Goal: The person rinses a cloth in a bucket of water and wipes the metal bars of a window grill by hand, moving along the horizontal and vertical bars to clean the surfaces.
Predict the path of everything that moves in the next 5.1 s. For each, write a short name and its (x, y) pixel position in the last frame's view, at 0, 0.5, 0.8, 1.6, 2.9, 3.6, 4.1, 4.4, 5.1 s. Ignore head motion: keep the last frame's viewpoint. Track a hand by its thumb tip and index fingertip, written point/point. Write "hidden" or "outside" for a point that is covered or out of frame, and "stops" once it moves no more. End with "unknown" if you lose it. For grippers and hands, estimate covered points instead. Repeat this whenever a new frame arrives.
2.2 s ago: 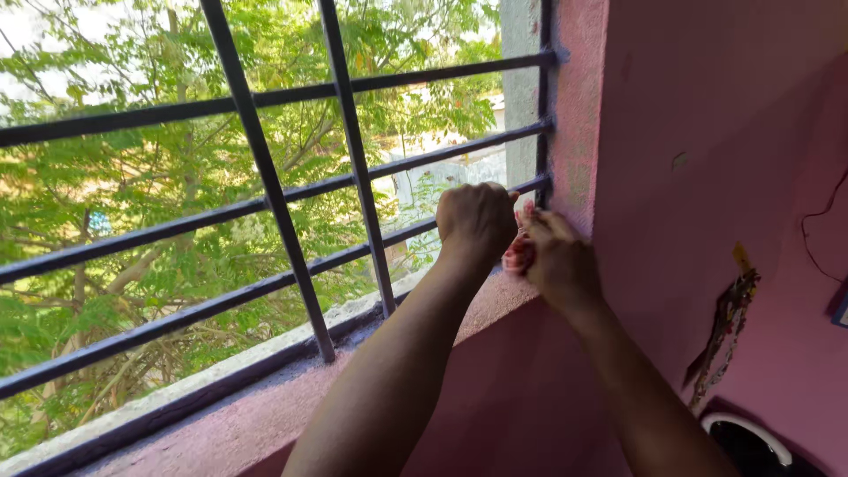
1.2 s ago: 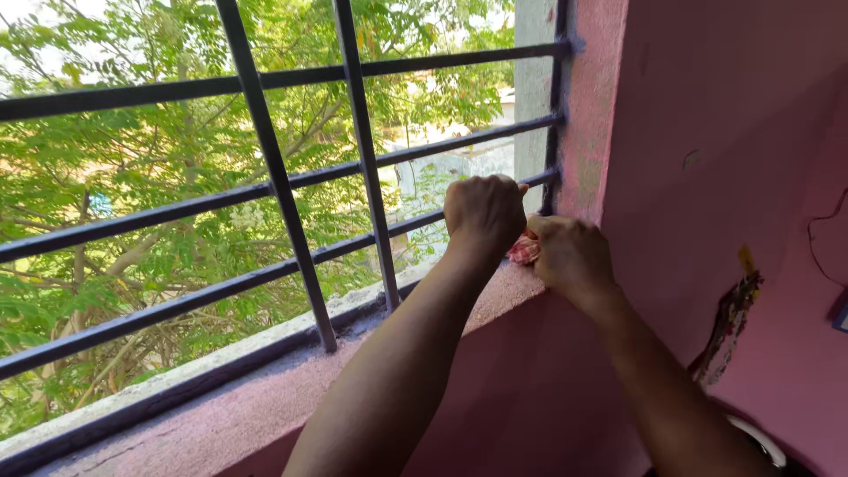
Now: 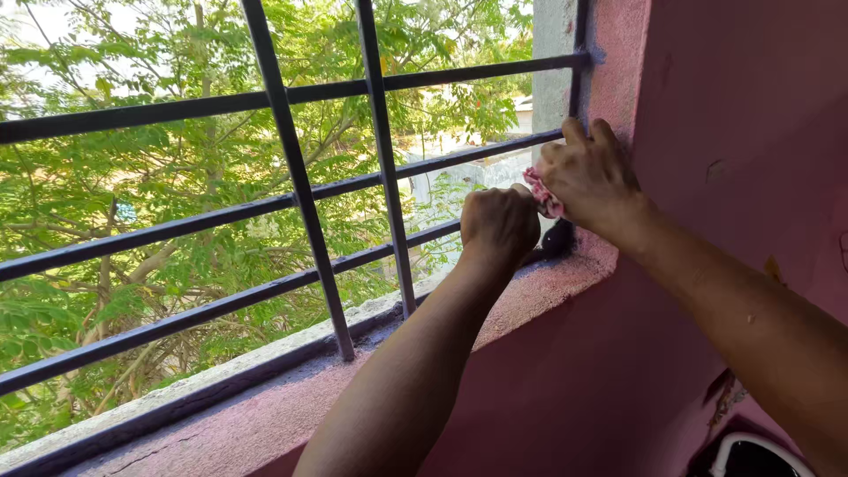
red and pink cloth: (545, 192) (540, 196) (548, 244) (535, 263) (539, 263) (557, 181) (564, 121) (560, 119) (556, 178)
left hand: (521, 206)/(516, 217) (524, 211)/(517, 218) (526, 216)/(513, 218) (540, 202)/(516, 216) (542, 201)/(516, 216) (541, 197)/(516, 213) (523, 202)/(514, 212) (521, 208)/(517, 212) (524, 214)/(531, 217)
right hand: (546, 183)/(556, 172) (540, 177)/(553, 185) (552, 229)/(559, 218) (536, 258)/(544, 235) (556, 245)/(541, 232) (572, 184)/(579, 173) (553, 131)/(564, 106) (563, 143)/(572, 103) (572, 206)/(567, 175)

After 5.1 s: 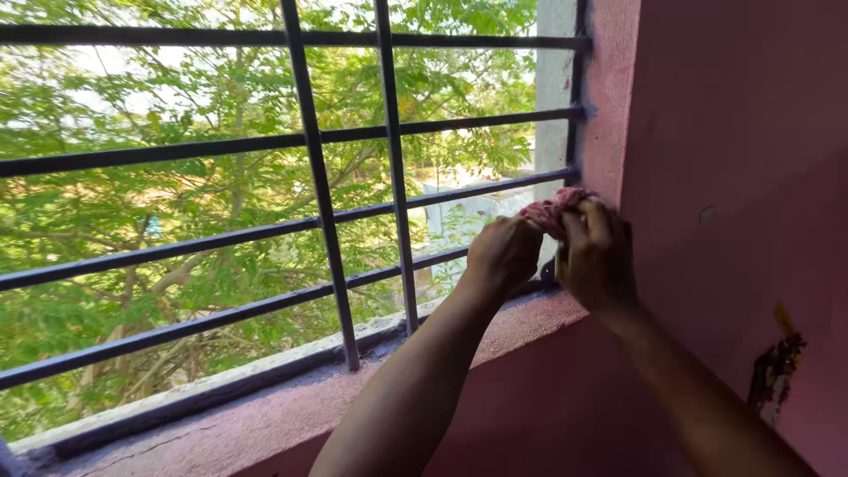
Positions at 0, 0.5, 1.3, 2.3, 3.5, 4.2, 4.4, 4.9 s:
red and pink cloth: (554, 212) (489, 245) (482, 283) (438, 282) (418, 315) (422, 337) (420, 339) (487, 293)
left hand: (525, 244)/(531, 247) (467, 236)/(462, 235) (402, 281)/(401, 243) (405, 283)/(398, 265) (401, 285)/(401, 265) (408, 287)/(402, 266) (405, 286)/(405, 266) (405, 277)/(407, 262)
right hand: (569, 238)/(564, 209) (509, 253)/(500, 238) (493, 241)/(502, 236) (428, 336)/(443, 331) (427, 320)/(420, 318) (429, 326)/(410, 301) (423, 346)/(408, 330) (497, 299)/(481, 269)

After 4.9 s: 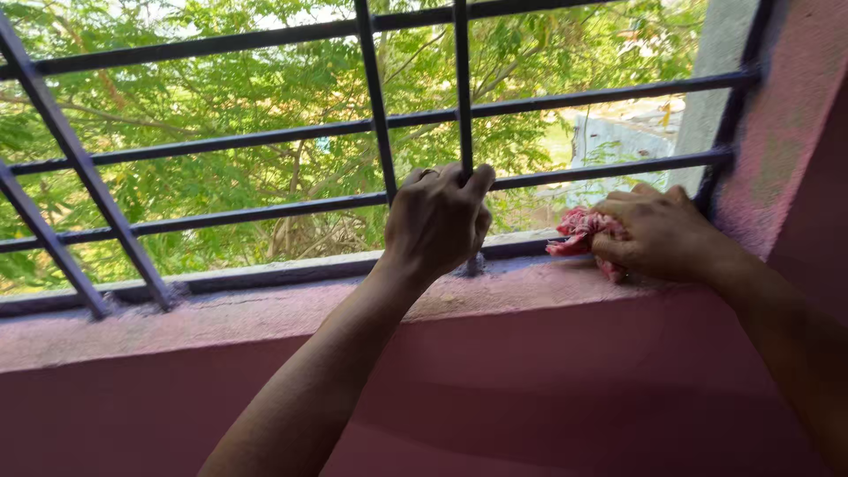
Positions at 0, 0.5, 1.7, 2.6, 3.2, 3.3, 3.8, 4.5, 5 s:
red and pink cloth: (584, 236) (502, 245) (502, 235) (498, 232) (499, 245) (520, 231) (519, 240) (542, 238) (561, 237)
right hand: (593, 245)/(584, 207) (500, 261)/(501, 244) (496, 253)/(505, 248) (505, 244)/(505, 239) (504, 254)/(497, 244) (538, 246)/(533, 242) (528, 251)/(524, 247) (502, 246)/(505, 251) (553, 233)/(552, 229)

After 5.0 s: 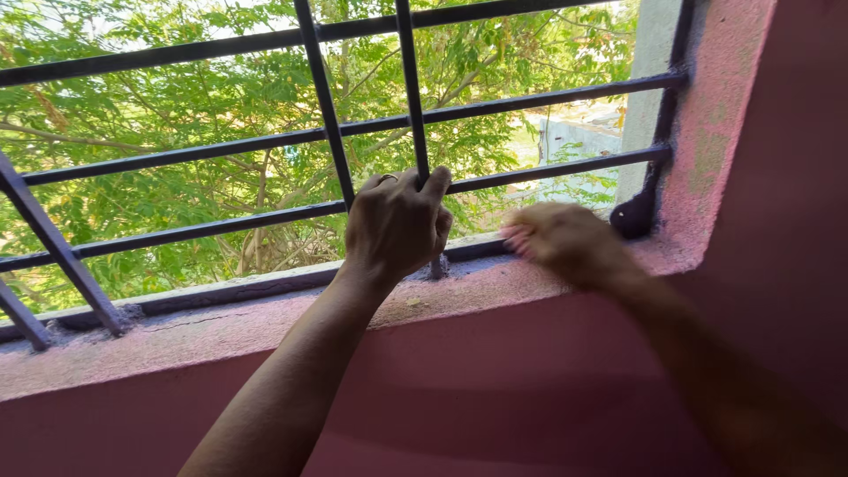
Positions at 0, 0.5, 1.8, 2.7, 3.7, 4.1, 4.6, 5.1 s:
red and pink cloth: (515, 238) (555, 226) (426, 284) (367, 232) (276, 39) outside outside outside
left hand: (438, 203)/(439, 183) (428, 207)/(431, 186) (412, 220)/(409, 200) (370, 237)/(355, 197) outside outside outside outside
right hand: (508, 234)/(508, 231) (580, 253)/(567, 244) (441, 299)/(444, 298) (399, 232)/(393, 187) (280, 80)/(259, 39) outside outside outside

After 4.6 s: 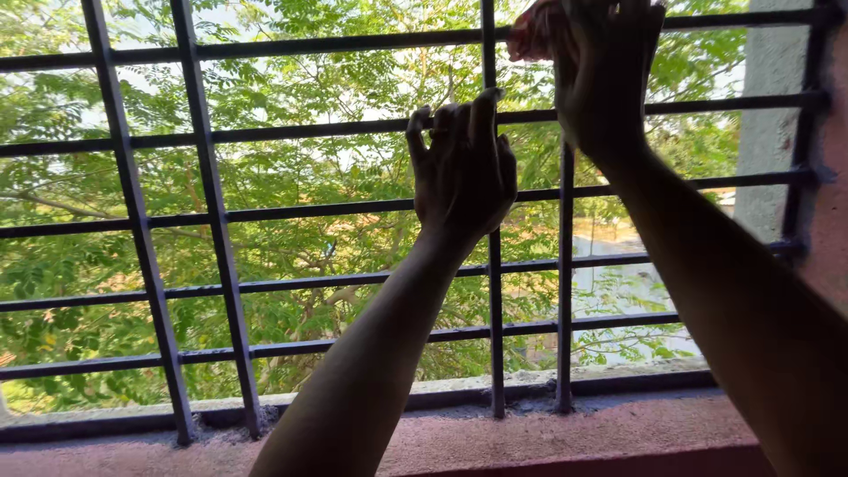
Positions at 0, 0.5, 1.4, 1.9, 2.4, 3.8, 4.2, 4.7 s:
red and pink cloth: (535, 32) (543, 129) (556, 126) (534, 243) (535, 320) (530, 365) (527, 383) (526, 390)
left hand: (500, 142)/(495, 96) (497, 148)/(492, 104) (514, 137)/(492, 104) (502, 169)/(478, 151) (501, 173)/(481, 163) (496, 185)/(473, 171) stops
right hand: (547, 56)/(535, 69) (542, 139)/(531, 136) (535, 128)/(529, 132) (546, 225)/(539, 215) (542, 346)/(540, 333) (533, 367)/(544, 366) (528, 395)/(523, 374) (535, 404)/(528, 402)

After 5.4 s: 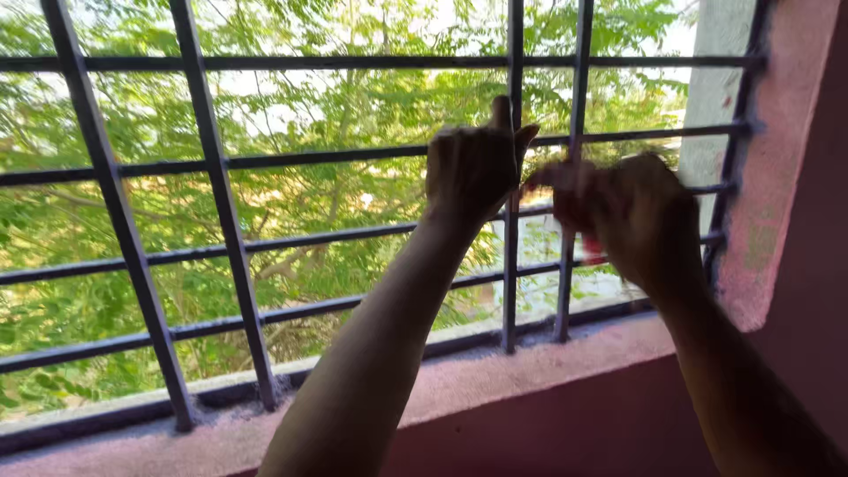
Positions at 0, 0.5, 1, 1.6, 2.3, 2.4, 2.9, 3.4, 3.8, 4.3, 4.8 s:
red and pink cloth: (570, 199) (505, 51) (507, 37) (515, 74) (520, 208) (504, 222) (511, 234) (540, 194) (540, 227) (534, 318) (555, 282)
left hand: (531, 130)/(498, 126) (502, 138)/(493, 135) (504, 143)/(500, 136) (503, 123)/(501, 112) (500, 119)/(490, 92) (504, 120)/(491, 94) (511, 129)/(505, 123) (526, 150)/(521, 142) (535, 174)/(523, 168) (516, 283)/(500, 276) (560, 287)/(520, 238)
right hand: (595, 195)/(607, 202) (500, 95)/(482, 63) (485, 55)/(485, 65) (504, 118)/(504, 121) (489, 234)/(486, 233) (489, 242)/(491, 236) (497, 262)/(500, 259) (518, 226)/(515, 218) (523, 260)/(526, 257) (535, 345)/(537, 349) (583, 294)/(566, 269)

